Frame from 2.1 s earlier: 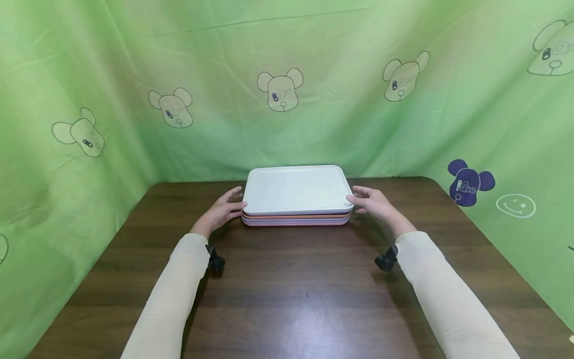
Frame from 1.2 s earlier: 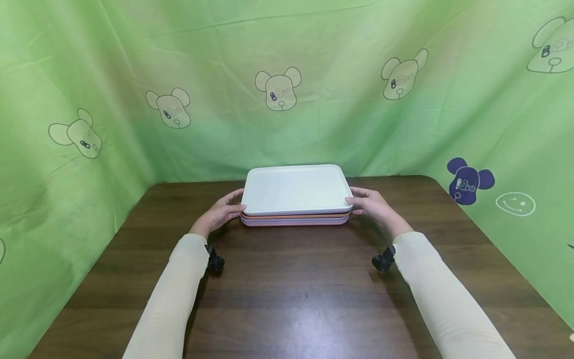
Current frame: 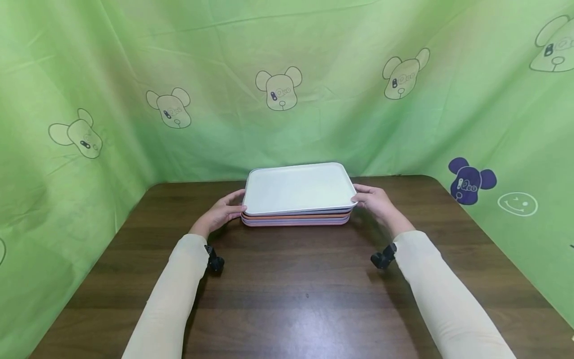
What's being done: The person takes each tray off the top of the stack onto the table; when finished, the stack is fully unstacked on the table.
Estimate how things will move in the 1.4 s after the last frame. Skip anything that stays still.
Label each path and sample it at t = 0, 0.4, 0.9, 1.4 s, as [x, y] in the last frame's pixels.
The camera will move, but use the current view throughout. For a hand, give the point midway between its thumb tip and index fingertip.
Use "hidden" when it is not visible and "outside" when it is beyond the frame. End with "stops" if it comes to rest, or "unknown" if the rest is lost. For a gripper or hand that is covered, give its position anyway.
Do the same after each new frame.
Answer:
white tray: [299, 188] [302, 189] [309, 192] [317, 196]
right hand: [366, 192] [371, 192] [378, 195] [389, 196]

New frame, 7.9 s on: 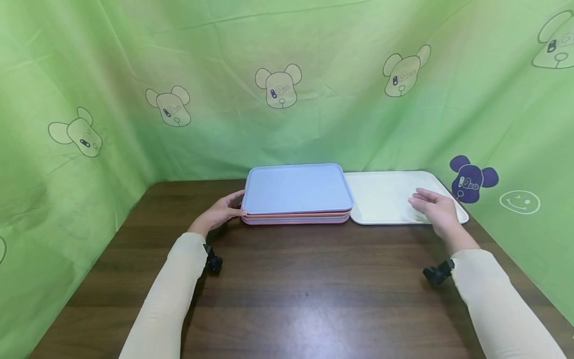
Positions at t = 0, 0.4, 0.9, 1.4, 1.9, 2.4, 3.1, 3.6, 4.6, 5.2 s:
light blue tray: [297, 188] [297, 188] [297, 188] [297, 188] [296, 188] [297, 186] [301, 188] [309, 190] [324, 198] [324, 213]
right hand: [428, 194] [395, 191] [368, 191] [363, 193] [364, 195] [366, 192] [369, 193] [379, 198] [398, 210] [409, 226]

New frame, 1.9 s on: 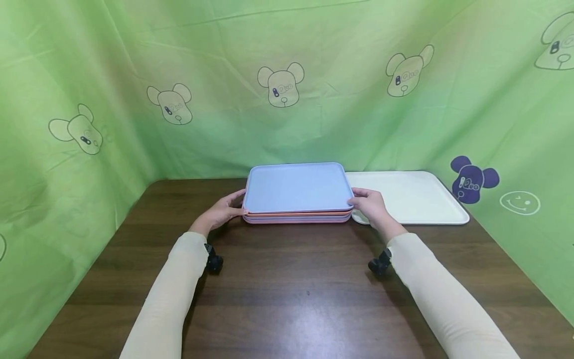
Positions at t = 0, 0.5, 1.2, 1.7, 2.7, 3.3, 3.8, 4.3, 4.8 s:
light blue tray: [298, 187] [299, 185] [302, 187] [311, 190] [326, 198] [326, 213] [320, 239] [312, 262] [310, 267]
right hand: [365, 195] [367, 192] [370, 193] [380, 197] [400, 210] [411, 227] [410, 250] [402, 269] [398, 277]

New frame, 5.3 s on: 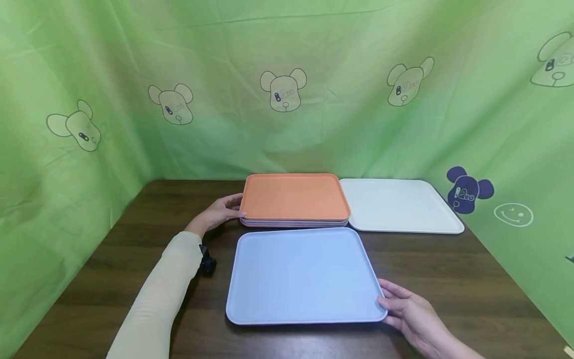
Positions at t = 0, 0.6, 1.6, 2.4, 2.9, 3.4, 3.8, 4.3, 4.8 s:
right hand: [388, 289] [388, 291] [379, 289] [379, 290] [380, 284] [383, 257] [383, 224] [369, 206] [362, 206]

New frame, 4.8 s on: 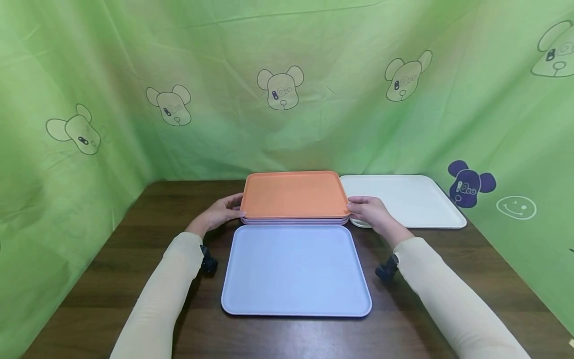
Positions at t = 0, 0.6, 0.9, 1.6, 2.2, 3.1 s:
orange tray: [295, 194] [295, 194] [295, 194] [296, 193] [297, 194] [312, 196]
right hand: [363, 203] [359, 203] [360, 203] [362, 200] [363, 201] [380, 206]

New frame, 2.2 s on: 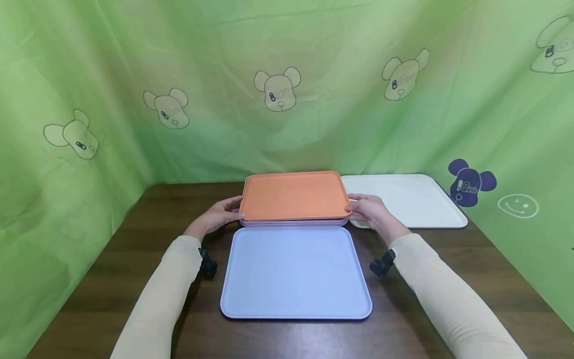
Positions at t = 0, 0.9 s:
orange tray: [296, 195] [311, 197]
right hand: [362, 202] [380, 206]

